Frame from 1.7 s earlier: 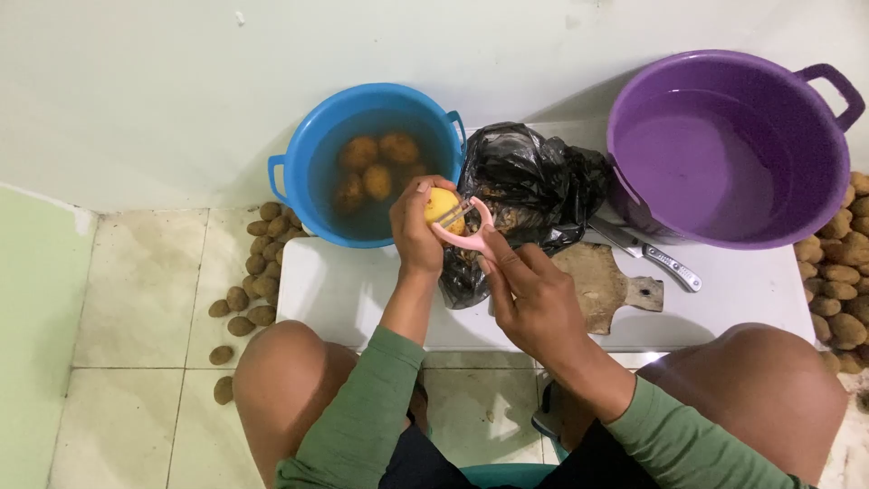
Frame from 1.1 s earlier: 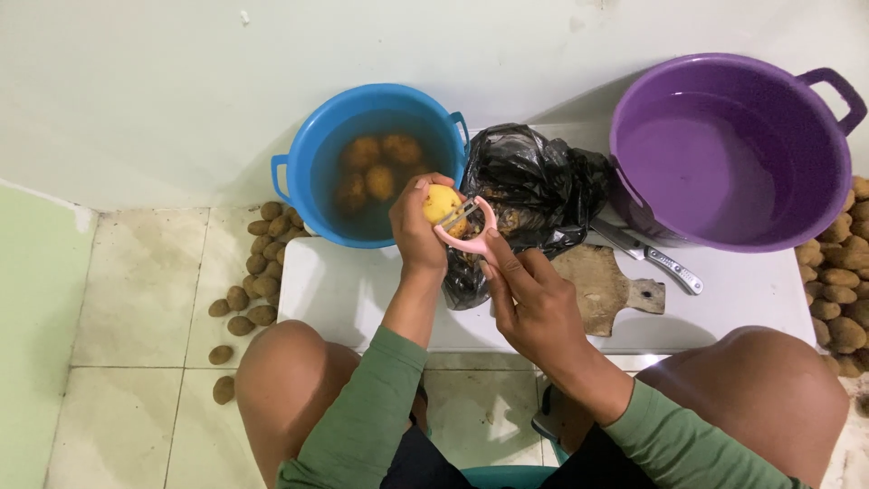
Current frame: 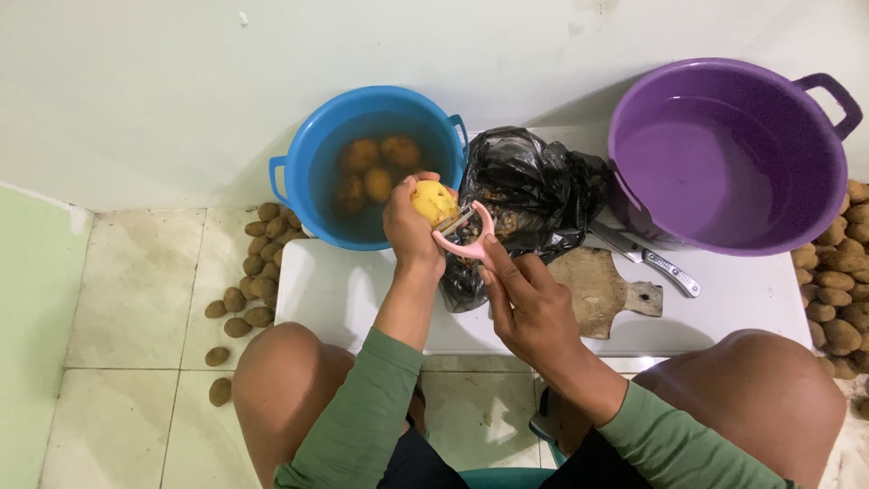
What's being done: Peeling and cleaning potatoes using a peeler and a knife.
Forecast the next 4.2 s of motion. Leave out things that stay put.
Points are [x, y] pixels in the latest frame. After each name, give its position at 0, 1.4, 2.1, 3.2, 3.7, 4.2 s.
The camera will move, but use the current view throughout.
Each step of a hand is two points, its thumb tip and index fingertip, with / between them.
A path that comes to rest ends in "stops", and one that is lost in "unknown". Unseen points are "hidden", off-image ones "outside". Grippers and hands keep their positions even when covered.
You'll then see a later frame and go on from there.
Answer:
peeled yellow potato: [434, 204] [447, 207] [445, 206] [442, 207] [417, 193] [437, 195]
pink Y-shaped peeler: [474, 243] [479, 234] [476, 240] [476, 243] [503, 229] [520, 212]
left hand: [410, 180]/[435, 177] [417, 185]/[456, 183] [426, 183]/[454, 185] [425, 182]/[451, 186] [397, 159]/[411, 161] [415, 171]/[433, 157]
right hand: [492, 275]/[486, 240] [499, 260]/[490, 233] [497, 268]/[485, 238] [497, 275]/[486, 243] [520, 261]/[513, 230] [529, 236]/[530, 204]

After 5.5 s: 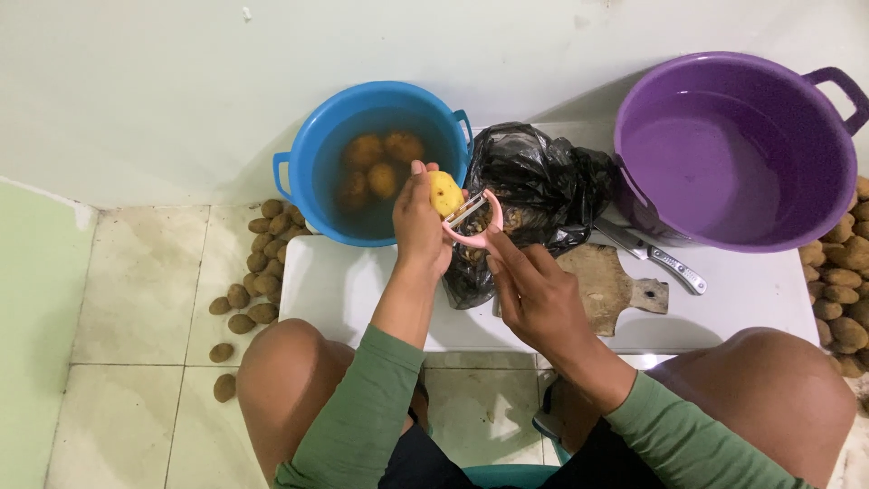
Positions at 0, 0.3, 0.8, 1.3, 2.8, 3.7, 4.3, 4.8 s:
peeled yellow potato: [444, 194] [419, 188] [444, 197] [446, 196] [441, 196] [429, 189] [442, 201] [440, 201]
pink Y-shaped peeler: [482, 232] [491, 228] [524, 215] [512, 211] [483, 237] [489, 235] [485, 230] [480, 234]
left hand: [415, 164]/[438, 168] [380, 158]/[406, 158] [426, 174]/[445, 161] [436, 165]/[444, 165] [405, 184]/[423, 174] [393, 173]/[410, 156] [412, 170]/[434, 172] [419, 172]/[427, 174]
right hand: [500, 263]/[487, 234] [507, 259]/[496, 230] [522, 240]/[531, 209] [533, 238]/[532, 212] [500, 259]/[496, 232] [511, 261]/[508, 232] [503, 256]/[502, 226] [501, 261]/[498, 232]

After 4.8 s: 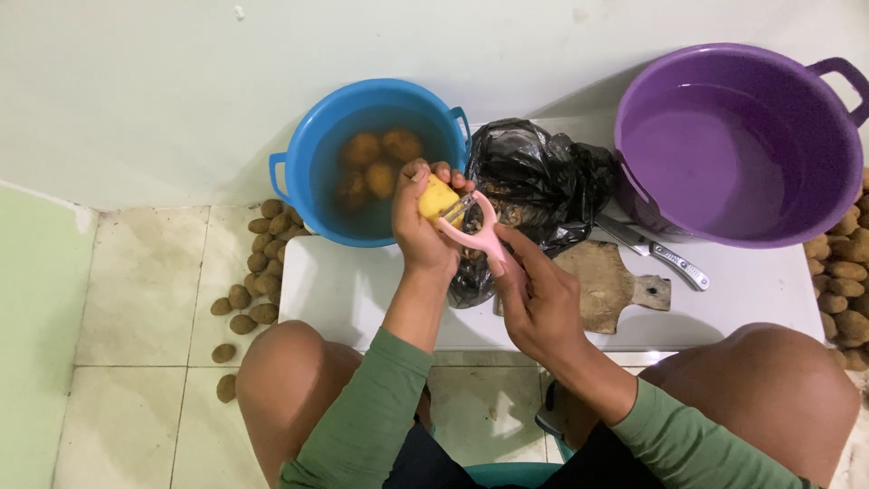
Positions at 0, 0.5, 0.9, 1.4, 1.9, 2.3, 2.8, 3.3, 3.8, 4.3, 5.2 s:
peeled yellow potato: [440, 200] [426, 202] [423, 196] [446, 190] [446, 191] [425, 181] [440, 199] [426, 201] [425, 202] [422, 188] [442, 188]
pink Y-shaped peeler: [481, 234] [473, 243] [484, 234] [488, 230] [485, 231] [482, 242] [484, 232] [475, 240] [474, 244] [492, 229] [532, 195]
left hand: [419, 171]/[427, 173] [398, 173]/[410, 178] [382, 178]/[402, 173] [416, 168]/[439, 155] [400, 173]/[442, 163] [376, 169]/[408, 155] [428, 182]/[432, 170] [408, 183]/[408, 173] [401, 182]/[404, 179] [386, 177]/[398, 163] [410, 165]/[430, 159]
right hand: [502, 261]/[499, 232] [489, 265]/[486, 235] [506, 264]/[501, 233] [504, 254]/[505, 221] [500, 258]/[500, 227] [498, 267]/[498, 238] [501, 254]/[498, 222] [491, 270]/[490, 235] [493, 271]/[493, 235] [507, 261]/[509, 226] [542, 215]/[545, 200]

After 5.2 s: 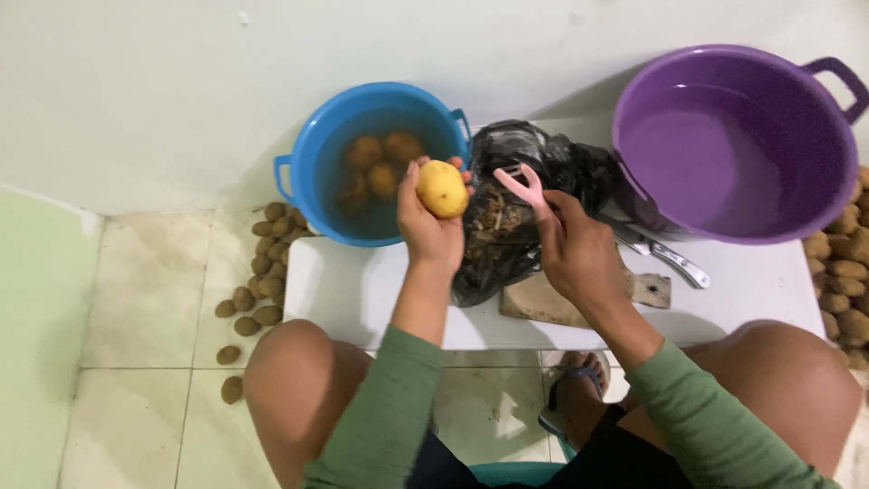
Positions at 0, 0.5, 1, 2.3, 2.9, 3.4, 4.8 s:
peeled yellow potato: [441, 189] [474, 247] [477, 222] [443, 237] [441, 234] [440, 234] [446, 226]
pink Y-shaped peeler: [530, 194] [510, 226] [524, 223] [477, 266] [479, 270] [480, 272] [523, 230]
left hand: [410, 167]/[430, 160] [434, 229]/[472, 214] [466, 234]/[449, 202] [413, 230]/[424, 220] [410, 226]/[422, 216] [407, 228]/[418, 219] [411, 220]/[424, 201]
right hand: [540, 214]/[543, 199] [533, 251]/[522, 226] [543, 251]/[537, 224] [494, 292]/[484, 259] [497, 298]/[486, 263] [499, 299]/[489, 264] [539, 252]/[540, 230]

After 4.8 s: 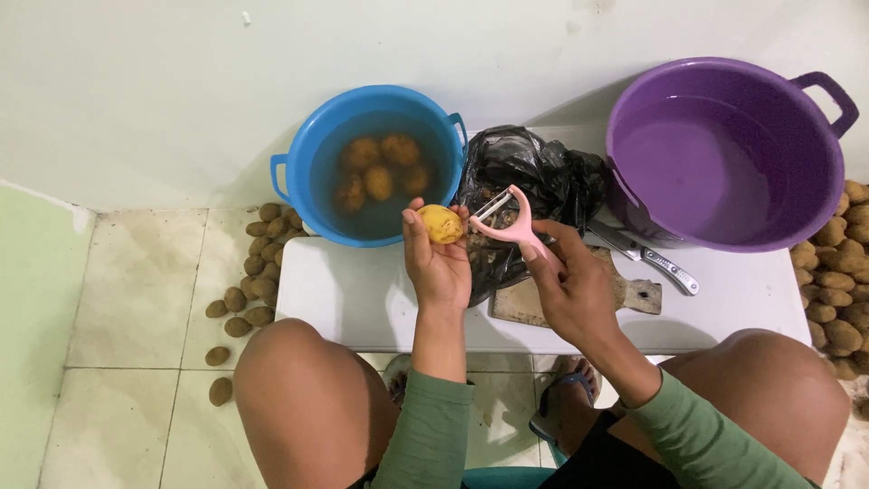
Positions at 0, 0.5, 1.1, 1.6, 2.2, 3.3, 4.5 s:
pink Y-shaped peeler: [516, 228] [514, 227] [481, 254] [482, 255] [479, 264] [479, 265] [479, 254]
left hand: [405, 217]/[419, 199] [413, 219]/[438, 203] [425, 210]/[436, 204] [421, 211]/[433, 203] [410, 218]/[417, 212] [414, 218]/[423, 208] [404, 210]/[415, 205]
right hand: [531, 250]/[533, 229] [533, 247]/[533, 229] [496, 271]/[492, 251] [492, 272]/[491, 250] [495, 287]/[487, 263] [494, 287]/[488, 261] [492, 272]/[486, 249]

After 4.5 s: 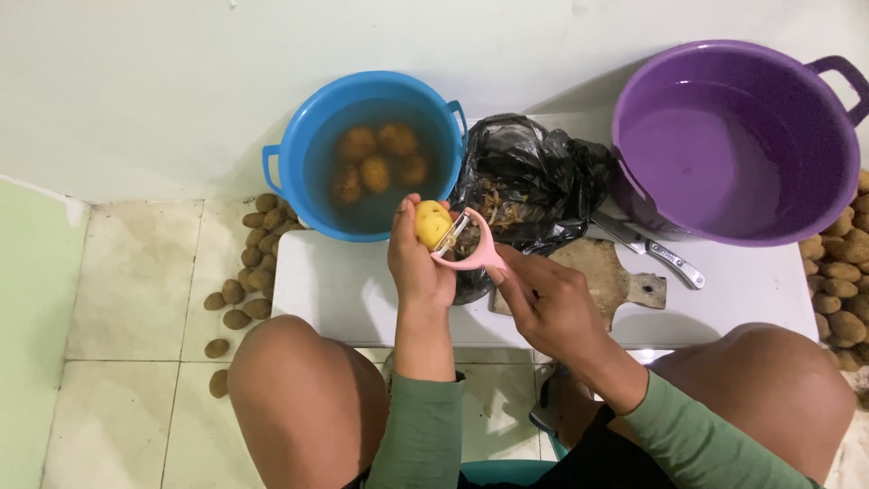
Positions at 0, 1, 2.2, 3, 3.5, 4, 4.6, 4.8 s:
peeled yellow potato: [433, 224] [441, 211] [425, 228] [424, 229] [421, 234] [429, 232] [448, 227] [453, 233]
pink Y-shaped peeler: [479, 251] [518, 214] [473, 259] [474, 255] [474, 264] [480, 264] [491, 253] [489, 250]
left hand: [402, 204]/[414, 198] [417, 198]/[426, 184] [376, 211]/[408, 219] [375, 220]/[414, 224] [370, 225]/[401, 228] [385, 217]/[416, 220] [417, 203]/[444, 206] [419, 204]/[451, 214]
right hand: [493, 270]/[487, 246] [528, 233]/[531, 223] [493, 267]/[486, 255] [498, 264]/[487, 257] [498, 271]/[485, 261] [501, 271]/[487, 254] [512, 268]/[504, 244] [512, 267]/[501, 241]

